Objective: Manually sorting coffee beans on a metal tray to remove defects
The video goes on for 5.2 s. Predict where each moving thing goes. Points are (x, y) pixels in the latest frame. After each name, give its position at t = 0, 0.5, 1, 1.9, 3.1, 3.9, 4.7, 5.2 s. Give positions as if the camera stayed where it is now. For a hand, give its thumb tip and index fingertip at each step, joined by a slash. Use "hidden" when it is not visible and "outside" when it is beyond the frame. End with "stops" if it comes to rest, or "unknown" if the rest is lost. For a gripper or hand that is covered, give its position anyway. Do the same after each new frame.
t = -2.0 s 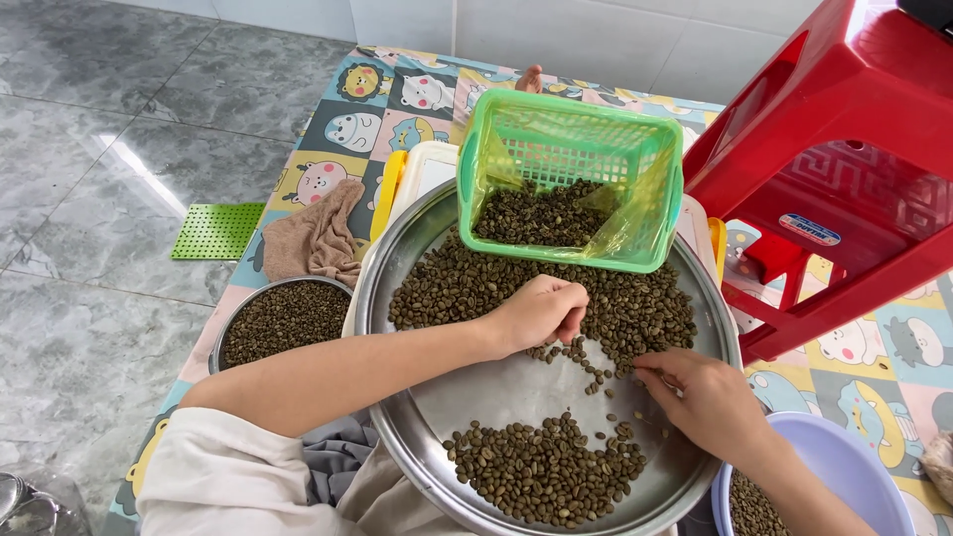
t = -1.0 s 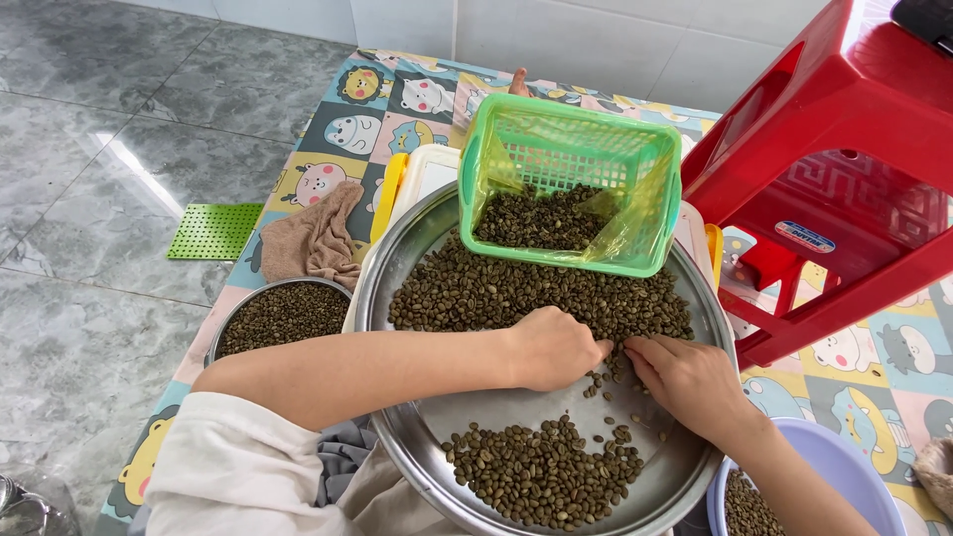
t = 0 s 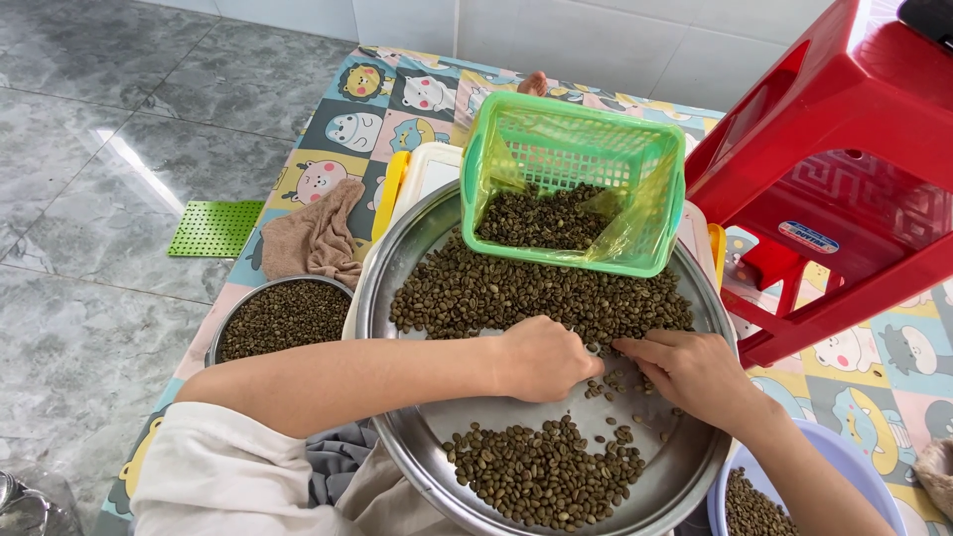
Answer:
left hand: (577, 357)/(589, 365) (575, 357)/(588, 362) (568, 350)/(589, 356) (562, 366)/(563, 361) (570, 354)/(590, 353) (549, 344)/(566, 346) (523, 317)/(527, 322) (524, 304)/(532, 305)
right hand: (645, 354)/(627, 346) (636, 364)/(623, 355) (671, 319)/(654, 323) (648, 371)/(647, 361) (683, 327)/(668, 335) (641, 335)/(639, 327) (562, 317)/(555, 310) (582, 311)/(572, 301)

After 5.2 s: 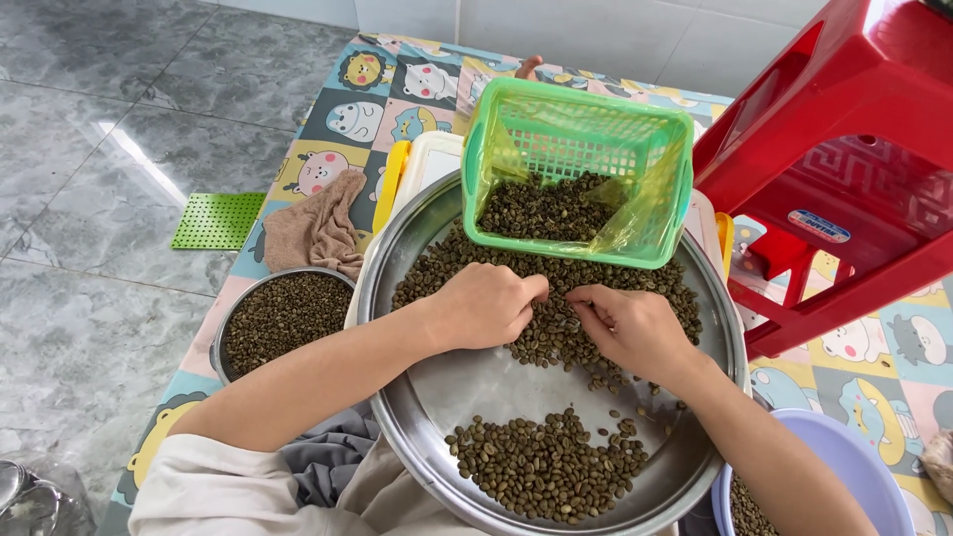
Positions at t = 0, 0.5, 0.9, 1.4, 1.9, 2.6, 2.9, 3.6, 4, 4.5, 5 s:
left hand: (526, 297)/(533, 297) (524, 302)/(528, 307) (525, 302)/(527, 308) (523, 303)/(528, 309) (523, 302)/(528, 309) (524, 301)/(529, 306) (521, 301)/(534, 303) (525, 309)/(523, 318) (524, 311)/(530, 319) (522, 304)/(540, 306) (523, 321)/(543, 329)
right hand: (584, 304)/(575, 294) (576, 313)/(563, 305) (574, 315)/(565, 311) (604, 281)/(604, 292) (606, 273)/(597, 287) (581, 293)/(569, 298) (583, 303)/(576, 296) (581, 318)/(573, 315) (576, 317)/(567, 311) (596, 308)/(578, 314) (600, 303)/(576, 321)

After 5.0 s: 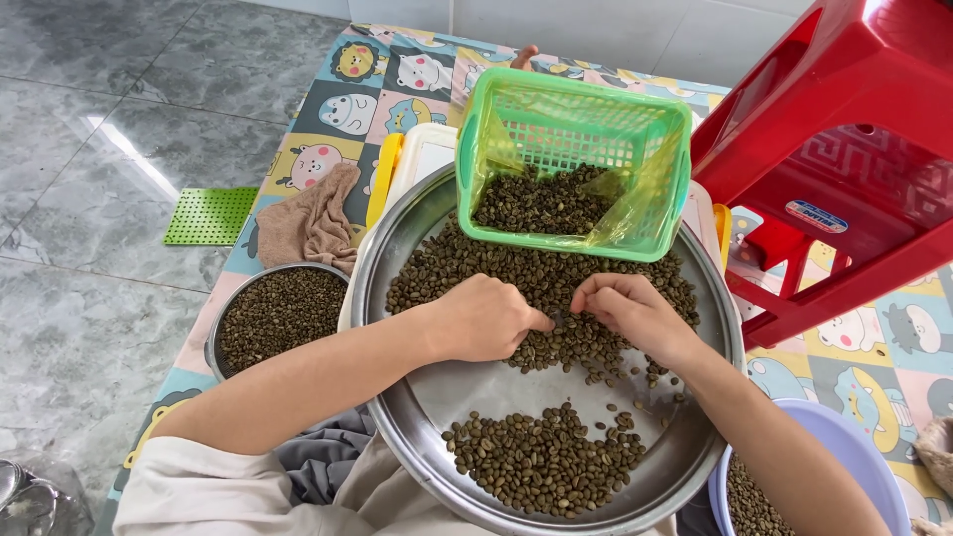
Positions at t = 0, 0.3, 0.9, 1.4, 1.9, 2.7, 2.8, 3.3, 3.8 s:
left hand: (521, 318)/(542, 326) (523, 309)/(537, 316) (519, 300)/(546, 289) (520, 311)/(525, 311) (513, 309)/(516, 308) (510, 310)/(504, 324) (513, 310)/(505, 321) (515, 303)/(511, 316) (514, 303)/(510, 311)
right hand: (599, 299)/(574, 318) (568, 314)/(560, 308) (573, 316)/(567, 311) (594, 296)/(583, 303) (565, 318)/(556, 312) (557, 326)/(545, 318) (553, 322)/(541, 314) (542, 320)/(530, 314) (553, 314)/(541, 312)

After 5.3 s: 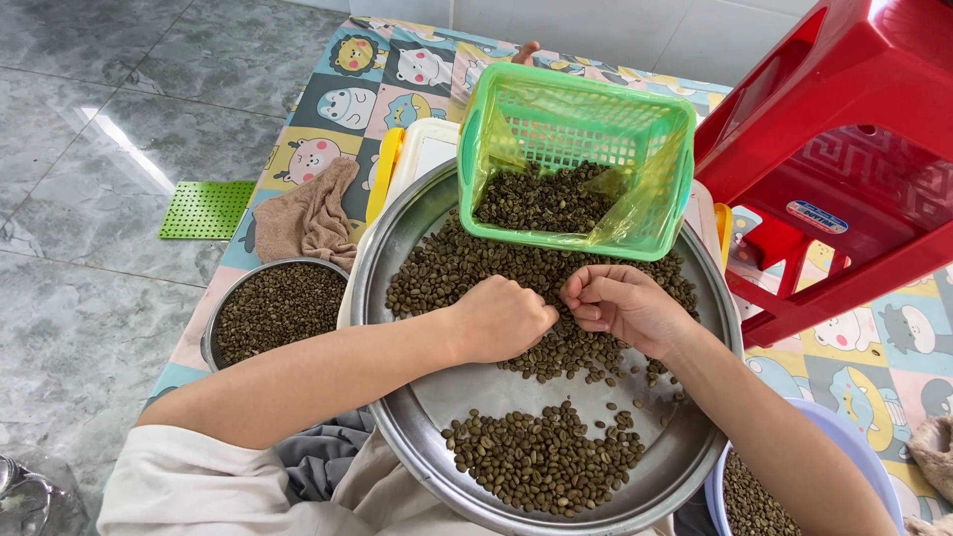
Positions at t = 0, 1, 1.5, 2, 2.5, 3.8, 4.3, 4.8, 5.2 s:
left hand: (541, 318)/(531, 319) (529, 311)/(528, 313) (533, 314)/(530, 307) (534, 250)/(531, 275) (525, 273)/(537, 297) (512, 313)/(498, 320) (506, 311)/(490, 317) (509, 315)/(502, 318) (513, 317)/(503, 326)
right hand: (582, 297)/(570, 294) (568, 314)/(558, 311) (596, 295)/(588, 297) (600, 299)/(590, 293) (586, 311)/(566, 309) (561, 341)/(543, 339) (539, 329)/(526, 322) (535, 322)/(527, 322) (579, 290)/(571, 298)

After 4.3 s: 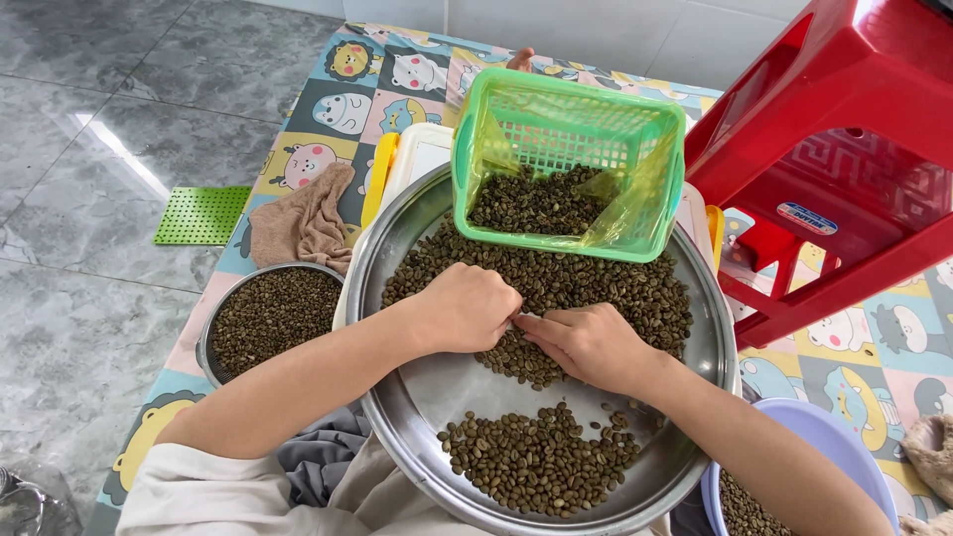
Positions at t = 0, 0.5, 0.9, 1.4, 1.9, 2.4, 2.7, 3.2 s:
left hand: (503, 312)/(488, 318) (506, 316)/(499, 319) (510, 318)/(500, 327) (538, 288)/(536, 302) (513, 246)/(508, 263) (522, 257)/(507, 290) (531, 270)/(494, 300) (516, 313)/(509, 318)
right hand: (536, 330)/(523, 323) (532, 323)/(524, 323) (575, 291)/(568, 299) (593, 294)/(603, 299) (574, 284)/(583, 308) (561, 310)/(545, 316) (540, 328)/(534, 327) (588, 293)/(578, 294)

